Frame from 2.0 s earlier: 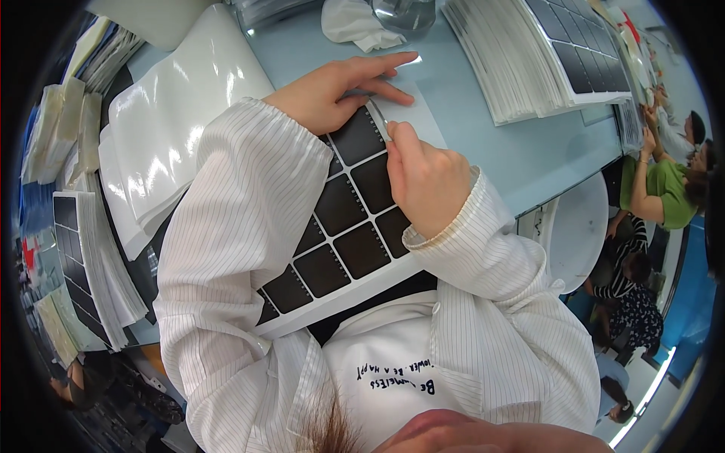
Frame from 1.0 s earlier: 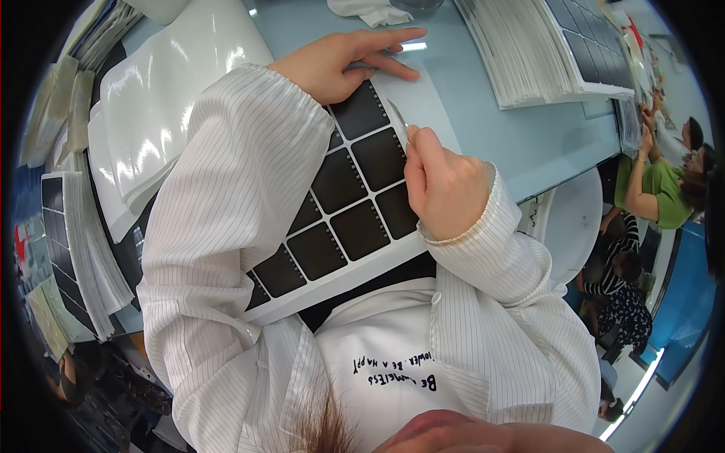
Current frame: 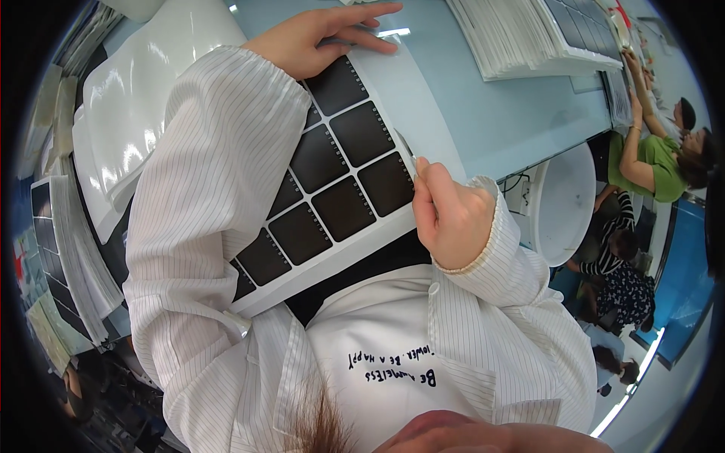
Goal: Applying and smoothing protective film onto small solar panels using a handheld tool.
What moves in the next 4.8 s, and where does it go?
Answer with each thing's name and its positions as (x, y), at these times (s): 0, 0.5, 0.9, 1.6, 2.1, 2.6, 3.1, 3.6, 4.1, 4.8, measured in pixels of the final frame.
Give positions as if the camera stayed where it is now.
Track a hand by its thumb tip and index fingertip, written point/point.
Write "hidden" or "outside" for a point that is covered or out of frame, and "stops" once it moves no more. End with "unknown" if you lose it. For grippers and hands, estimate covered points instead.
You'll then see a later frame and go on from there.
sheet of black solar cells: (293, 172) (293, 172) (293, 172) (293, 172) (293, 172) (293, 172) (293, 172) (273, 176) (285, 164) (307, 155)
small white-handled knife: (416, 162) (428, 194) (436, 213) (445, 237) (485, 197) (457, 141) (490, 150) (368, 71) (378, 81) (391, 82)
wide film offcut strip: (418, 108) (418, 108) (418, 108) (418, 108) (418, 108) (418, 108) (418, 108) (426, 115) (442, 132) (449, 144)
long narrow film offcut strip: (328, 266) (328, 266) (328, 266) (328, 266) (328, 266) (328, 266) (328, 266) (325, 258) (332, 253) (346, 247)
left hand: (337, 46)/(395, 4) (332, 45)/(395, 5) (333, 45)/(396, 4) (333, 44)/(395, 3) (331, 45)/(390, 16) (330, 46)/(385, 16) (204, 346)/(196, 314) (248, 298)/(281, 275) (249, 279)/(258, 272) (262, 274)/(271, 270)
right hand: (424, 179)/(428, 184) (435, 207)/(440, 214) (444, 230)/(445, 226) (452, 250)/(453, 246) (488, 214)/(491, 199) (479, 135)/(468, 125) (506, 155)/(491, 142) (399, 65)/(375, 61) (392, 73)/(383, 73) unknown

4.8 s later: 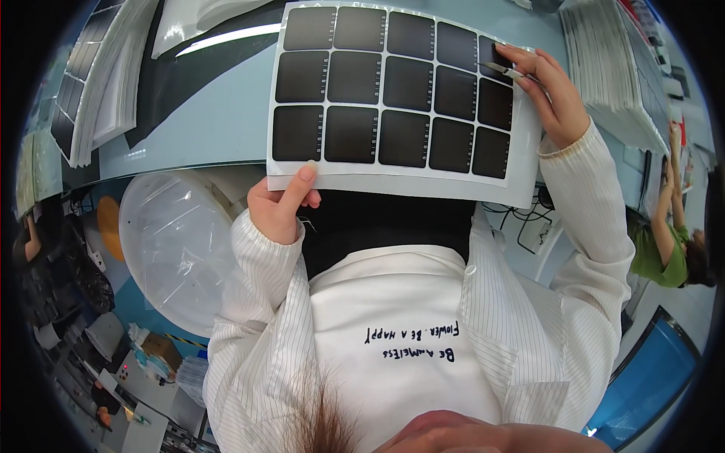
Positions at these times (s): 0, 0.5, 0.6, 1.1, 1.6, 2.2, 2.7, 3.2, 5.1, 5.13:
sheet of black solar cells: (408, 84) (407, 82) (404, 82) (404, 82) (410, 80) (427, 80) (428, 80) (428, 80) (403, 74) (403, 74)
small white-handled knife: (505, 66) (511, 70) (508, 70) (508, 71) (521, 66) (330, 175) (323, 168) (323, 168) (455, 175) (456, 176)
wide film offcut strip: (527, 136) (527, 136) (524, 135) (524, 133) (529, 128) (539, 124) (541, 126) (541, 126) (540, 115) (540, 115)
long narrow film offcut strip: (397, 186) (398, 184) (396, 183) (395, 183) (402, 180) (336, 180) (324, 179) (322, 180) (395, 178) (395, 178)
left hand: (307, 166)/(311, 172) (305, 164)/(309, 172) (303, 164)/(307, 171) (302, 163)/(306, 170) (309, 161)/(314, 170) (286, 174)/(299, 173) (293, 173)/(303, 171) (293, 174)/(301, 172) (276, 177)/(272, 174) (277, 179)/(269, 173)

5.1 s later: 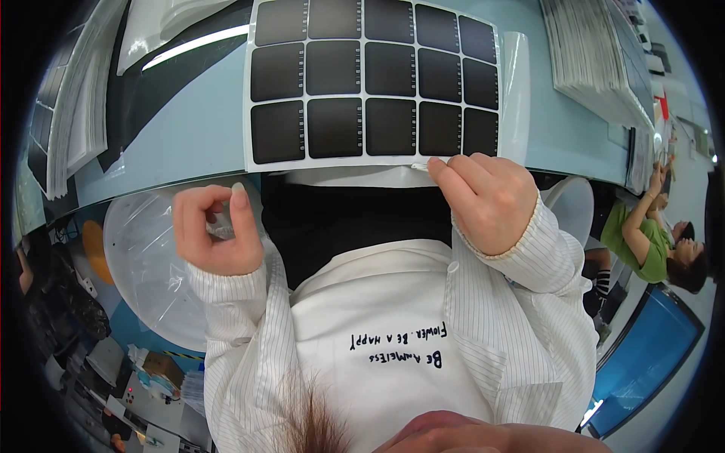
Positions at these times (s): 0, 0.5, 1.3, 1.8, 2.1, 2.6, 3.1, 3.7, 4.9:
sheet of black solar cells: (390, 69) (390, 69) (390, 69) (390, 69) (390, 69) (390, 69) (390, 69) (390, 69) (373, 87)
small white-handled knife: (429, 169) (430, 169) (500, 165) (513, 169) (540, 196) (452, 240) (586, 258) (590, 183) (562, 37)
wide film offcut strip: (515, 100) (515, 100) (515, 100) (556, 150) hidden hidden hidden hidden hidden
long narrow film offcut strip: (368, 178) (406, 179) (411, 178) (401, 178) (370, 201) (403, 232) (561, 234) hidden hidden
left hand: (246, 190)/(238, 186) (386, 174)/(397, 144) (359, 160)/(383, 144) (345, 159)/(365, 146) (339, 170)/(377, 163) (393, 230)/(429, 215) (420, 223)/(443, 221) (286, 158)/(303, 147) (250, 178)/(245, 196)
right hand: (456, 181)/(442, 164) (452, 183)/(436, 164) (501, 184)/(492, 170) (515, 184)/(512, 175) (523, 202)/(526, 195) (397, 261)/(387, 221) (572, 253)/(572, 253) (561, 178)/(568, 162) (478, 136)/(485, 87)

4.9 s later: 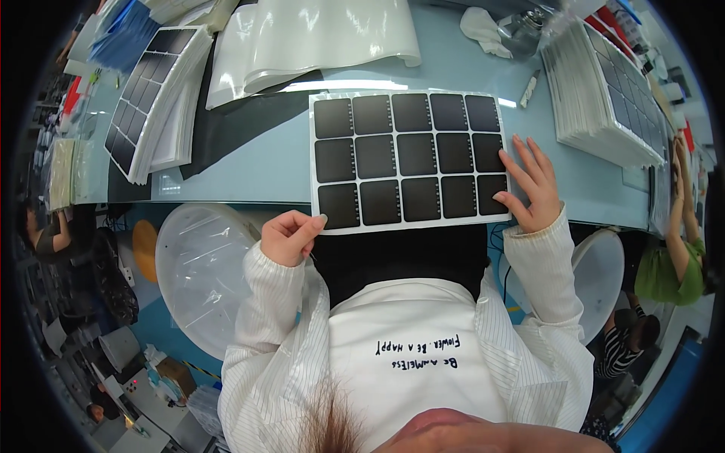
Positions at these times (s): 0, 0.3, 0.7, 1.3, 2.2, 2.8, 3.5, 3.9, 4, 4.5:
sheet of black solar cells: (417, 154) (407, 149) (409, 162) (409, 143) (415, 139) stops
glossy white backing sheet: hidden hidden (310, 200) (287, 177) (132, 83) (145, 94) (129, 106) (124, 114) (124, 113) (130, 103)
left hand: (318, 213)/(311, 227) (315, 213)/(302, 229) (318, 200)/(319, 205) (263, 164)/(250, 182) (106, 136)/(107, 136) (128, 148)/(116, 153) (169, 110)/(159, 94) (166, 103)/(159, 91) stops
right hand: (502, 194)/(506, 151) (491, 183)/(495, 144) (497, 189)/(497, 148) (492, 178)/(496, 141) (502, 171)/(506, 137) (502, 172)/(506, 140) (502, 176)/(507, 144) stops

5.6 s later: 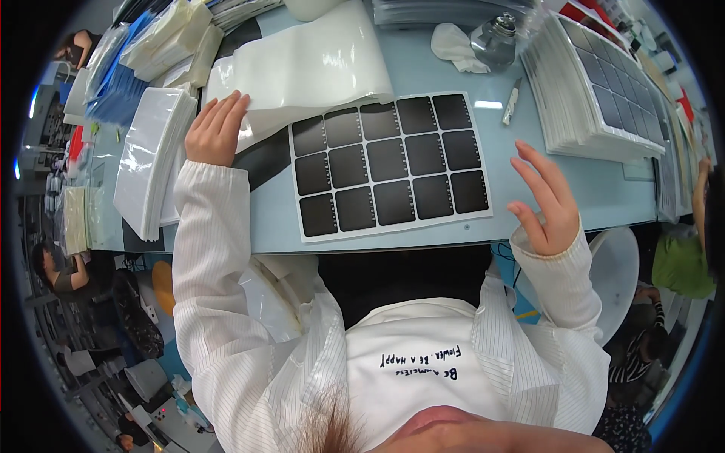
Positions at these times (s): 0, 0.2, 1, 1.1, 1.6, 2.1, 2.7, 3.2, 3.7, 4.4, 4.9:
translucent protective film sheet: (306, 66) (305, 66) (298, 64) (293, 64) (278, 64) outside (431, 83) (404, 155) (401, 169) (430, 148) (439, 73)
left hand: (239, 109)/(244, 97) (241, 109)/(241, 100) (225, 86)/(236, 68) (210, 70)/(213, 58) (186, 32)/(171, 40) unknown
right hand: (511, 203)/(519, 160) (498, 190)/(503, 145) (388, 303)/(387, 303) (371, 325)/(367, 327) (423, 393)/(440, 402) (377, 347)/(329, 252) (544, 140)/(497, 94) (481, 162)/(498, 109) (490, 167)/(515, 105) (590, 220)/(599, 206) (640, 75)/(639, 53)

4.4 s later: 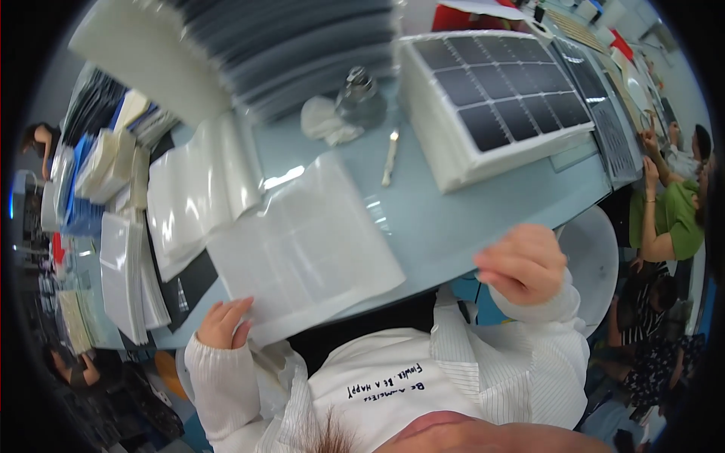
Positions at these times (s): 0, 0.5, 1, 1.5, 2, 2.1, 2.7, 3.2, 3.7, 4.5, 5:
translucent protective film sheet: (300, 249) (277, 211) stops
white printed paper sheet: hidden outside outside outside outside outside (467, 22) outside outside outside outside
bunch of white wiping cloths: hidden hidden (418, 5) (418, 5) (418, 5) (418, 5) (414, 29) outside (446, 7) outside outside
left hand: (245, 322)/(250, 303) (251, 316)/(242, 299) (338, 102)/(348, 84) (472, 23)/(460, 20) outside outside (469, 26)/(468, 20) (448, 24)/(442, 23) (450, 31)/(443, 30) outside outside
right hand: (479, 264)/(485, 248) (539, 53)/(531, 27) outside outside outside (484, 3)/outside (409, 32)/(397, 17) outside (471, 17)/(469, 14) (461, 20)/(451, 20) (417, 22)/(407, 18)

